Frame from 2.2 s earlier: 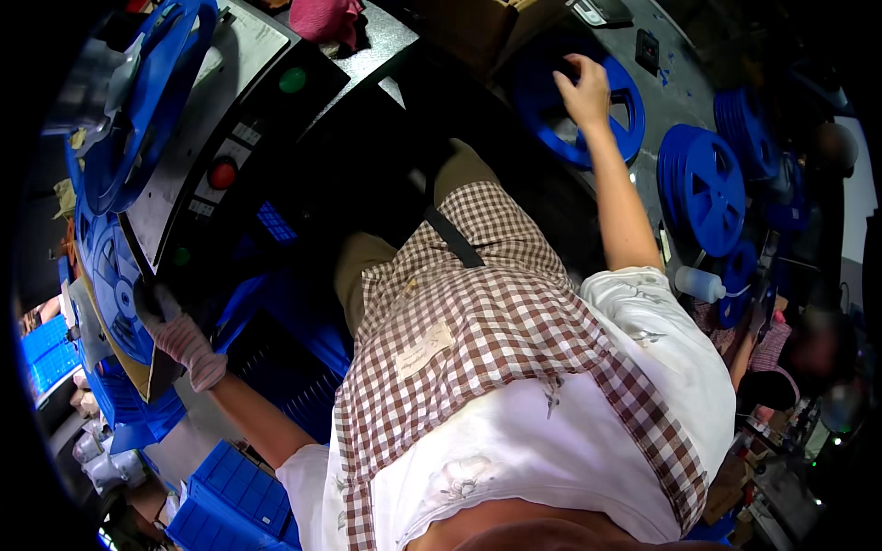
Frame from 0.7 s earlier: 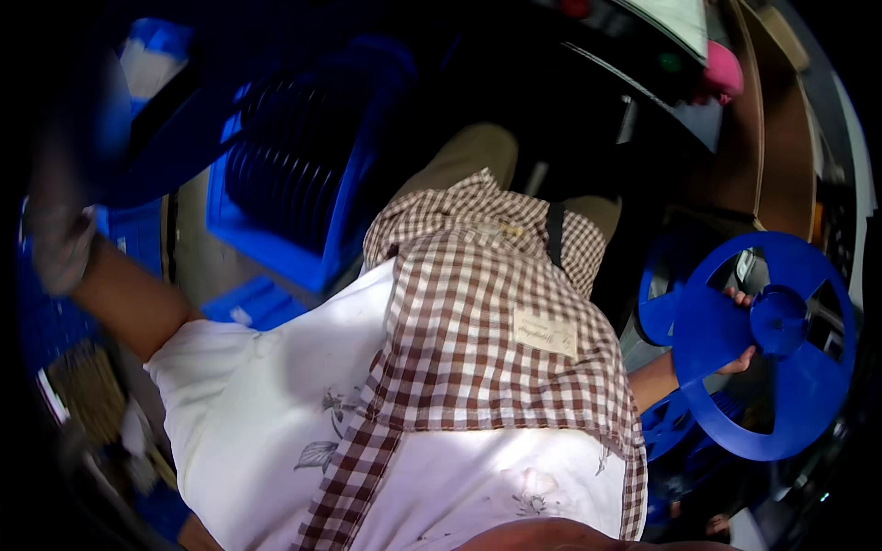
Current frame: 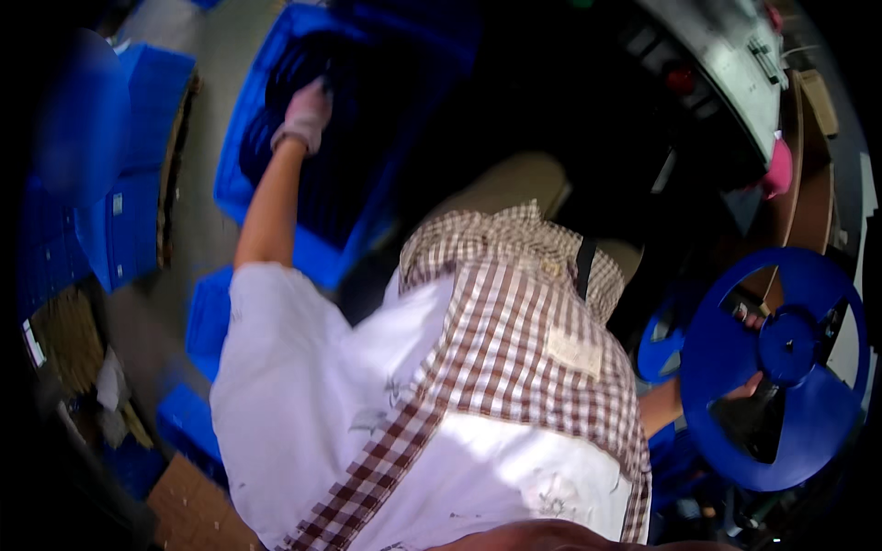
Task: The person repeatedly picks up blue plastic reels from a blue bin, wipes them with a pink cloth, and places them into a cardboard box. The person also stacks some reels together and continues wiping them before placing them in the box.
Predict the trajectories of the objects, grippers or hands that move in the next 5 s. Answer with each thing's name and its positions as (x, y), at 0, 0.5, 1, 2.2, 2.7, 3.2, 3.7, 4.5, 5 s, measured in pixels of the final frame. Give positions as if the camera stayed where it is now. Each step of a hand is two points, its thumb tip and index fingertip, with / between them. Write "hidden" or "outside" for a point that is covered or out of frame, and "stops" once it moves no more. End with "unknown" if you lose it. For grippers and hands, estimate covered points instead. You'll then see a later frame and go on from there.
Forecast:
blue reel half with three windows: (786, 351) (792, 364) (788, 313) (676, 244) (709, 261) (690, 224) (752, 60) (780, 38) (777, 41)
blue reel half with three windows: hidden outside outside (634, 148) (641, 195) (604, 160) (692, 83) (749, 62) (751, 54)
left hand: (325, 89)/(326, 75) outside unknown
right hand: (767, 384)/(770, 311) (759, 401)/(767, 344) (765, 360)/(757, 295) (716, 252)/(745, 206) (710, 249)/(728, 200) (703, 256)/(741, 203) (809, 115)/(801, 60) unknown

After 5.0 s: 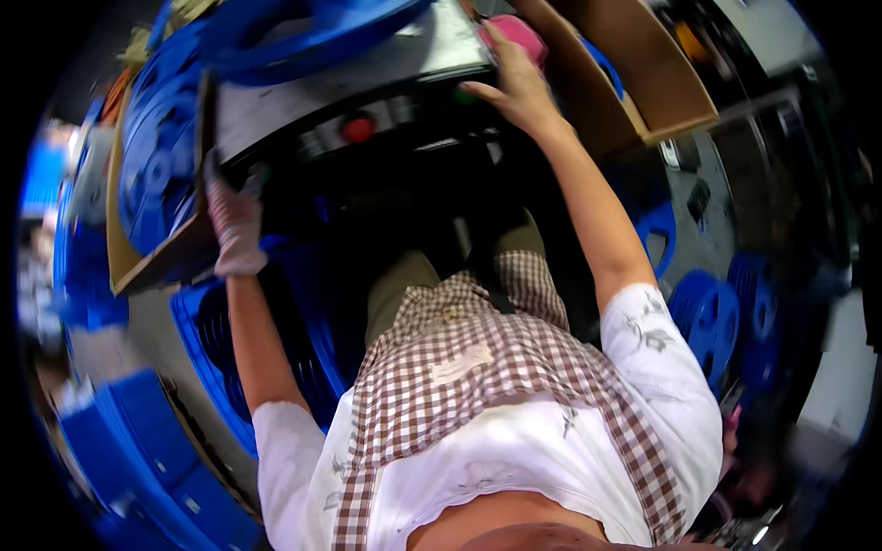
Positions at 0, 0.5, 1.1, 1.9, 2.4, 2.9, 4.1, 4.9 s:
blue reel half with three windows: (317, 21) (317, 21) (287, 14) (245, 268) (258, 359) (209, 361) hidden hidden
blue reel half with three windows: (324, 52) (324, 52) (301, 37) (270, 282) (281, 368) (224, 372) hidden hidden
blue reel half with three windows: (650, 234) (650, 234) (642, 200) (615, 212) (463, 193) (454, 205) (112, 146) (473, 137)
blue reel half with three windows: (158, 165) (158, 165) (158, 165) hidden hidden hidden (262, 154) (331, 168)
left hand: (255, 169)/(217, 145) (210, 159)/(186, 137) (232, 86)/(214, 66) unknown
right hand: (466, 85)/(493, 23) (603, 197)/(620, 185) (626, 230)/(638, 216) (664, 218)/(630, 175) (631, 163)/(578, 121) (635, 154)/(576, 118) (451, 97)/(364, 123) (412, 131)/(412, 70)

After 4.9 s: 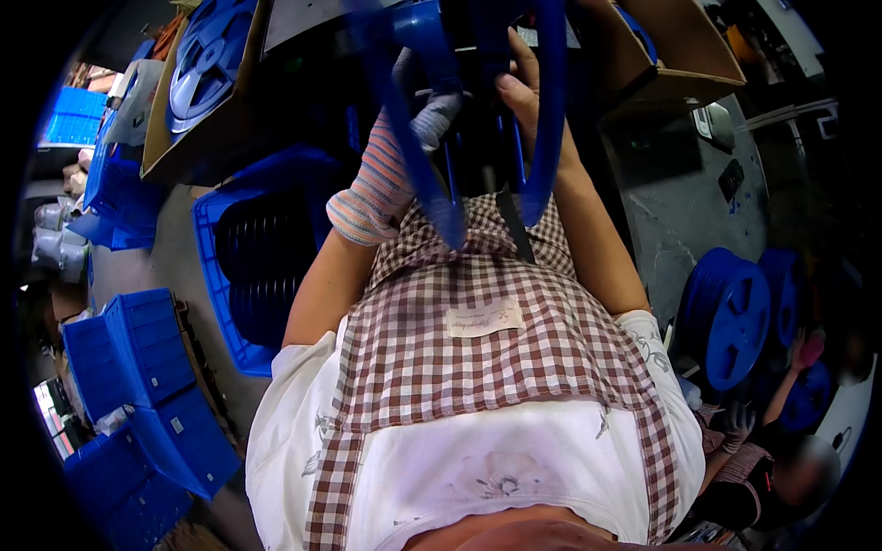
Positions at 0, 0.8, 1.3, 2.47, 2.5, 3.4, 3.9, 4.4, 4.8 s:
blue reel half with three windows: (544, 96) (525, 101) (550, 73) (552, 74) (552, 74) (395, 82) outside outside outside
blue reel half with three windows: (411, 103) (421, 128) (462, 113) (473, 113) (474, 113) (393, 139) outside outside outside
left hand: (466, 115)/(411, 44) (444, 124)/(401, 68) (449, 127)/(400, 67) (441, 120)/(407, 71) (442, 118)/(409, 72) (402, 146)/(380, 91) outside outside (264, 73)/(221, 57)
right hand: (494, 84)/(502, 32) (472, 94)/(475, 44) (474, 83)/(477, 43) (467, 89)/(472, 51) (467, 88)/(474, 51) (434, 105)/(417, 18) unknown

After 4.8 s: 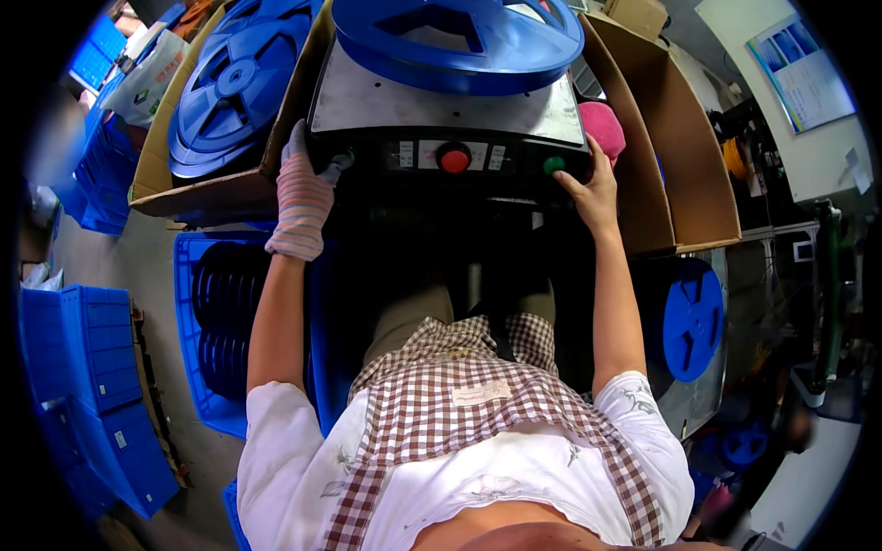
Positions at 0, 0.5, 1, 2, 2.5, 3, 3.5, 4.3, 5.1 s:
blue reel half with three windows: (459, 25) (459, 25) (459, 25) (438, 52) (269, 393) (284, 383) (303, 370) hidden hidden
blue reel half with three windows: (455, 66) (455, 66) (455, 66) (453, 67) (286, 410) (301, 397) (313, 382) hidden hidden
left hand: (337, 157)/(308, 121) (328, 237)/(316, 213) (370, 295)/(369, 280) (351, 33)/(361, 18) (200, 399)/(183, 364) (201, 366)/(202, 341) (264, 325)/(269, 319) (304, 346)/(298, 328) (519, 334)/(524, 328)
right hand: (557, 175)/(587, 136) (562, 216)/(564, 199) (625, 547)/outside (483, 364)/(472, 336) (484, 330)/(467, 310) (512, 346)/(495, 327) (520, 336)/(502, 318) (512, 344)/(500, 326) (694, 316)/(709, 291)

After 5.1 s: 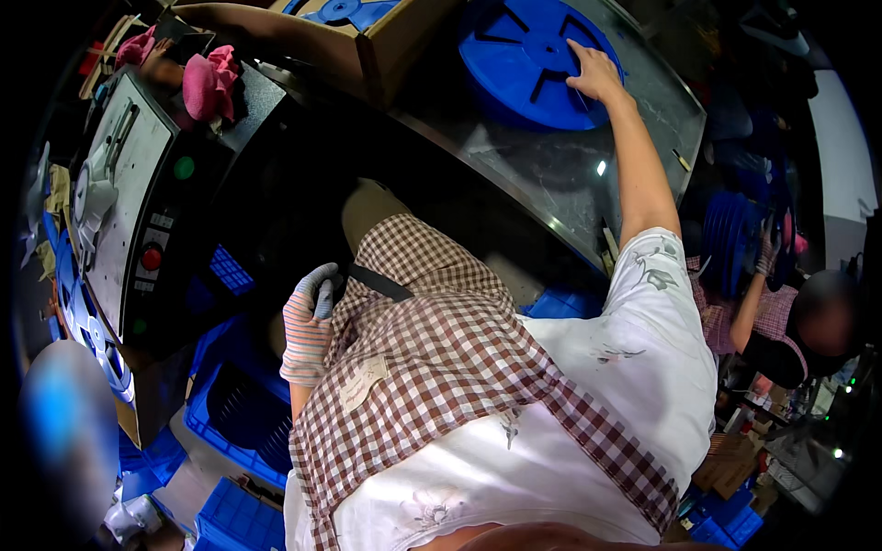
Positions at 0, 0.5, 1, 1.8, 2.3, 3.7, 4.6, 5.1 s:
blue reel half with three windows: (543, 58) (623, 108) (560, 119) (343, 192) (271, 212) (524, 45) hidden hidden
stack of blue reel halves: (540, 72) (540, 72) (540, 72) (540, 72) (540, 72) (540, 72) (529, 40) (537, 51)
left hand: (328, 283)/(331, 269) (336, 274)/(345, 260) (323, 279)/(330, 266) (224, 271)/(240, 253) (127, 361)/(114, 353) (414, 145)/(401, 116) (378, 198)/(387, 191) (362, 214)/(371, 206)
right hand: (566, 77)/(565, 39) (665, 154)/(604, 113) (622, 160)/(542, 115) (407, 217)/(355, 213) (348, 201)/(295, 216) (518, 49)/(539, 29) (440, 61)/(475, 44) (442, 71)/(465, 53)

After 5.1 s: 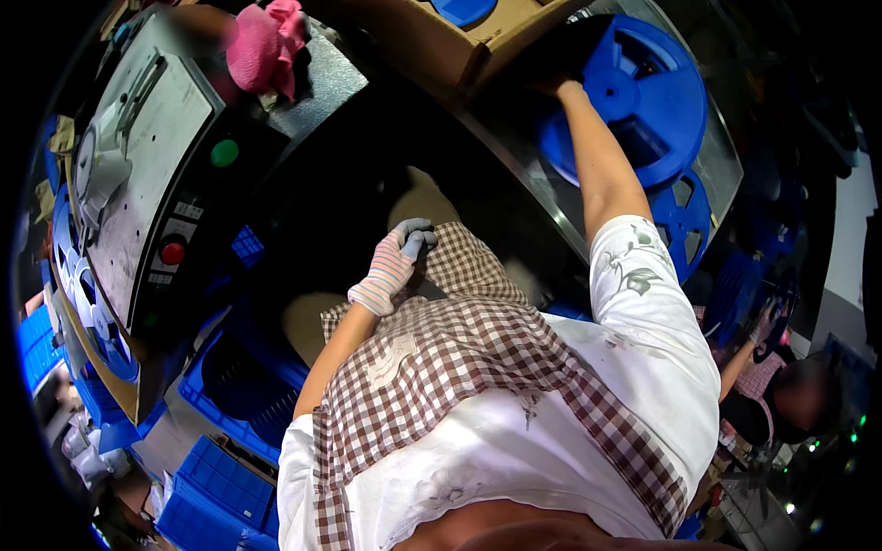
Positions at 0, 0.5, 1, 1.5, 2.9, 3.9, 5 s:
stack of blue reel halves: (627, 103) (610, 126) (616, 179) (414, 488) (103, 363) (116, 369) (110, 380)
left hand: (420, 235)/(428, 225) (421, 253)/(422, 240) (411, 263)/(417, 252) (362, 314)/(368, 272) (297, 382)/(289, 371) (197, 391)/(181, 393) (147, 384)/(138, 383)
right hand: (516, 86)/(539, 70) (559, 64)/(554, 62) (685, 166)/(672, 132) (659, 415)/(612, 357) (146, 335)/(122, 335) (130, 351)/(121, 331) (137, 353)/(131, 337)

